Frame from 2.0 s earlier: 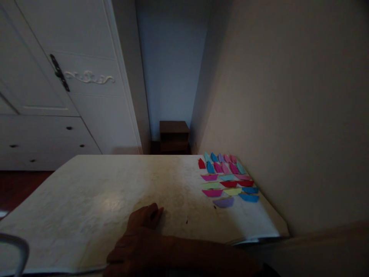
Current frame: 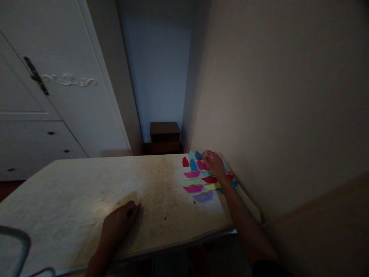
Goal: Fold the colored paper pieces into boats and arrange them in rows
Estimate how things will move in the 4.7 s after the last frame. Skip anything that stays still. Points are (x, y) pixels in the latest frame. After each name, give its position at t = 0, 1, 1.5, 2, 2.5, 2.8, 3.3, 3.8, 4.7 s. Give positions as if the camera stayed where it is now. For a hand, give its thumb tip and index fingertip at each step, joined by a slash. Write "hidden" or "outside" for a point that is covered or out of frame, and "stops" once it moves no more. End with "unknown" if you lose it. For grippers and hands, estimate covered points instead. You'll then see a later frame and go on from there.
large purple paper boat: (203, 197) (203, 197) (203, 197) (196, 210) (196, 210) (196, 210) (190, 211) (188, 202) hidden
small red paper boat: (185, 162) hidden hidden hidden (158, 188) (157, 188) (157, 188) (157, 188) hidden
red paper boat: (229, 177) (224, 177) (222, 178) (219, 181) stops
blue paper boat: (225, 191) (225, 191) (225, 191) (225, 191) (225, 191) (225, 191) (196, 199) hidden hidden
magenta paper boat: (193, 189) (193, 189) (192, 190) (187, 208) hidden hidden hidden hidden (166, 208)
yellow paper boat: (212, 186) (212, 186) (207, 187) (193, 193) (191, 193) (191, 193) (191, 193) hidden hidden
light green paper boat: (193, 182) (193, 182) (191, 184) (184, 202) hidden hidden hidden hidden hidden
teal blue paper boat: (193, 165) (190, 171) (188, 175) hidden hidden hidden hidden hidden hidden
red paper boat: (210, 179) (210, 179) (204, 183) (198, 184) (192, 186) (192, 186) (183, 181) (174, 176) hidden
mint paper boat: (208, 174) (208, 174) (200, 177) (187, 184) stops
left hand: (139, 205)/(135, 215) (202, 160)/(199, 152) (194, 164)/(194, 163) (188, 192)/(178, 172) (189, 201)/(184, 175) (186, 196)/(183, 175) (189, 201)/(187, 181) (182, 193)/(187, 184) (178, 191)/(173, 176)
right hand: (206, 155)/(205, 152) (202, 162)/(201, 155) (194, 164)/(194, 157) (176, 166)/(176, 162) (202, 163)/(202, 160) (216, 182)/(220, 171) (191, 202)/(190, 182) (192, 192)/(191, 185) (175, 171)/(173, 168)

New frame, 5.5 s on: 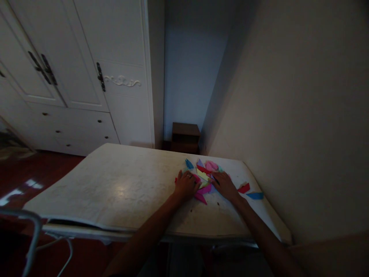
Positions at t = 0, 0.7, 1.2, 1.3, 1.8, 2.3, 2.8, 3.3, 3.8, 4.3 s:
small red paper boat: hidden (177, 187) (176, 184) (175, 184) (170, 186) (164, 187) (166, 190) stops
teal blue paper boat: hidden hidden (187, 185) (188, 184) (179, 189) (177, 188) stops
red paper boat: (203, 169) (203, 169) (203, 169) (203, 169) (203, 169) (203, 169) (203, 169) (206, 172) (209, 175) (209, 175)
left hand: (200, 183)/(197, 181) (202, 202)/(203, 192) (189, 196)/(192, 193) (186, 197)/(188, 187) (175, 195)/(176, 184) (185, 204)/(186, 188) (205, 189)/(204, 176) (206, 185)/(203, 180) (206, 183)/(203, 182) (212, 200)/(211, 184)
right hand: (210, 179)/(209, 174) (216, 195)/(215, 185) (211, 192)/(205, 188) (210, 192)/(203, 191) (199, 185)/(197, 185) (213, 173)/(212, 167) (204, 173)/(202, 168) (211, 175)/(209, 173) (215, 171)/(213, 169) (225, 191)/(219, 180)

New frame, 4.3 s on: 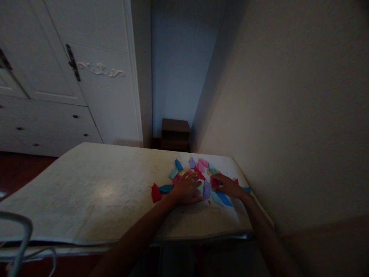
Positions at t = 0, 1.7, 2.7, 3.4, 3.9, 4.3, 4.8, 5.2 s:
red paper boat: (235, 182) hidden (203, 175) (213, 164) (210, 168) (209, 173) (207, 179) (205, 185)
blue paper boat: (247, 190) hidden hidden (218, 177) stops
small blue paper boat: (178, 165) (178, 165) (178, 165) (178, 165) (178, 165) (174, 165) (169, 164) (165, 167)
small purple paper boat: (192, 163) (192, 163) (192, 163) (192, 163) (192, 163) (185, 160) hidden hidden
red paper boat: (199, 173) (199, 173) hidden (192, 170) hidden hidden hidden hidden
magenta paper boat: (216, 182) (214, 163) stops
left hand: (203, 199)/(202, 183) (198, 188)/(198, 180) (200, 191)/(199, 181) (203, 192)/(201, 182) (201, 189)/(199, 178) (192, 178)/(189, 168) (188, 181)/(183, 168) (178, 180)/(177, 172)

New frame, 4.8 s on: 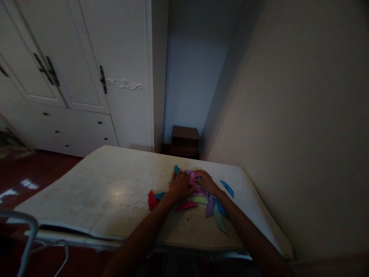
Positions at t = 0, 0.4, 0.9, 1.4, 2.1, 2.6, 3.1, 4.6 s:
large purple paper boat: (210, 206) (210, 206) (210, 206) (210, 206) (204, 204) (183, 198) (182, 195) (182, 195)
red paper boat: (214, 188) (212, 194) (212, 194) (212, 194) (211, 191) (206, 191) (201, 192) (201, 192)
blue paper boat: (228, 189) (228, 189) (229, 189) (230, 189) (211, 181) stops
magenta paper boat: (186, 205) (186, 205) (186, 205) (186, 205) (184, 209) (183, 219) stops
yellow paper boat: (180, 193) (180, 193) (180, 193) (180, 193) (180, 193) (175, 183) hidden hidden
light green paper boat: (199, 199) (199, 199) (199, 199) (199, 199) (194, 200) (176, 204) stops
small blue paper boat: (177, 170) (174, 173) (173, 174) (172, 176) (165, 175) stops
teal blue paper boat: (160, 196) (160, 196) (160, 196) (158, 198) (156, 201) (165, 205) stops
left hand: (195, 188)/(190, 175) (185, 186)/(185, 178) (185, 182)/(182, 179) (178, 175)/(174, 172) (159, 205)/(158, 187) (168, 214)/(172, 186) (180, 184)/(178, 169) (175, 173)/(176, 177)
right hand: (194, 179)/(192, 172) (202, 177)/(201, 170) (217, 171)/(218, 168) (227, 196)/(230, 183) (205, 197)/(212, 178) (184, 189)/(188, 172) (214, 182)/(215, 173) (198, 174)/(196, 174)

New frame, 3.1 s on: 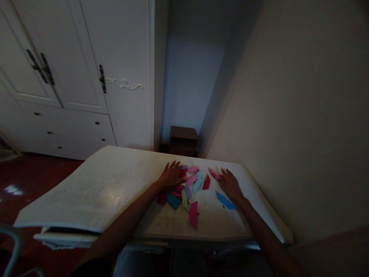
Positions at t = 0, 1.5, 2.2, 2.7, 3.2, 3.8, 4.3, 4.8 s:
small red paper boat: (162, 199) (162, 199) (162, 199) (162, 199) (166, 200) (172, 200) hidden hidden
red paper boat: (206, 183) (206, 183) (206, 183) (206, 183) (206, 183) (199, 190) (189, 192) (171, 192)
blue paper boat: (225, 201) (225, 201) (225, 201) (225, 201) (225, 201) (212, 201) (204, 204) (188, 204)
magenta paper boat: (193, 214) (193, 214) (193, 214) (193, 214) (193, 214) (191, 204) (184, 187) (168, 185)
light green paper boat: (185, 200) (185, 200) (185, 200) (185, 200) (185, 200) (179, 193) (175, 188) (158, 187)
small blue paper boat: (178, 171) (178, 171) (178, 171) (178, 171) (178, 171) (178, 171) (176, 169) (159, 169)
small purple paper boat: (180, 171) (180, 171) (180, 171) (180, 171) (180, 171) (180, 171) (181, 169) (170, 167)
teal blue paper boat: (173, 201) (173, 201) (173, 201) (173, 201) (175, 208) hidden hidden hidden
red paper boat: hidden hidden (163, 159) hidden hidden (114, 175) stops
magenta paper boat: hidden hidden (222, 180) (228, 189) (225, 189) (209, 186) hidden hidden
left hand: (187, 181)/(183, 167) (182, 171)/(182, 175) (161, 153)/(165, 158) (169, 171)/(167, 167) (178, 201)/(176, 178) (199, 215)/(195, 186) (183, 194)/(175, 176) (164, 191)/(160, 178)
right hand: (218, 179)/(219, 169) (204, 171)/(201, 171) (229, 178)/(227, 176) (240, 193)/(239, 197) (222, 192)/(223, 180) (208, 190)/(210, 175) (191, 185)/(194, 172) (174, 185)/(177, 174)

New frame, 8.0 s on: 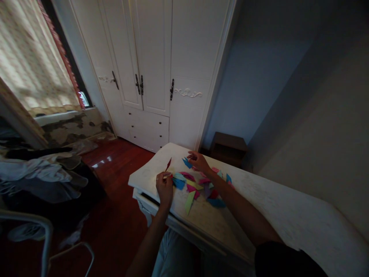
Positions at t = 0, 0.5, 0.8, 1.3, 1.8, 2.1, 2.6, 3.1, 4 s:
large purple paper boat: hidden (208, 190) (208, 190) (208, 190) (208, 190) (208, 190) (208, 190) (206, 183) (204, 172)
red paper boat: (216, 192) (216, 192) (216, 192) (216, 192) (216, 192) (216, 192) (214, 193) (211, 188) (210, 178)
small blue paper boat: (187, 163) (231, 177) (236, 194) (234, 198) (234, 201) (234, 201) hidden hidden (234, 202)
teal blue paper boat: (179, 183) (179, 183) (179, 183) (185, 187) (186, 187) (185, 183) (186, 184) (186, 184) hidden
red paper boat: (168, 165) (160, 172) (174, 170) (184, 168) (181, 170) stops
left hand: (168, 177)/(170, 174) (165, 175)/(162, 171) (175, 175)/(174, 168) (188, 175)/(187, 165) (189, 193)/(183, 178) (186, 187)/(181, 175) (189, 222)/(193, 211) (205, 212)/(205, 198) (201, 202)/(196, 182)
right hand: (189, 161)/(187, 153) (232, 173)/(233, 167) (245, 185)/(245, 181) (234, 198)/(233, 191) (239, 199)/(236, 193) (239, 201)/(236, 194) (220, 196)/(213, 188) (215, 189)/(213, 183) (213, 169)/(210, 168)

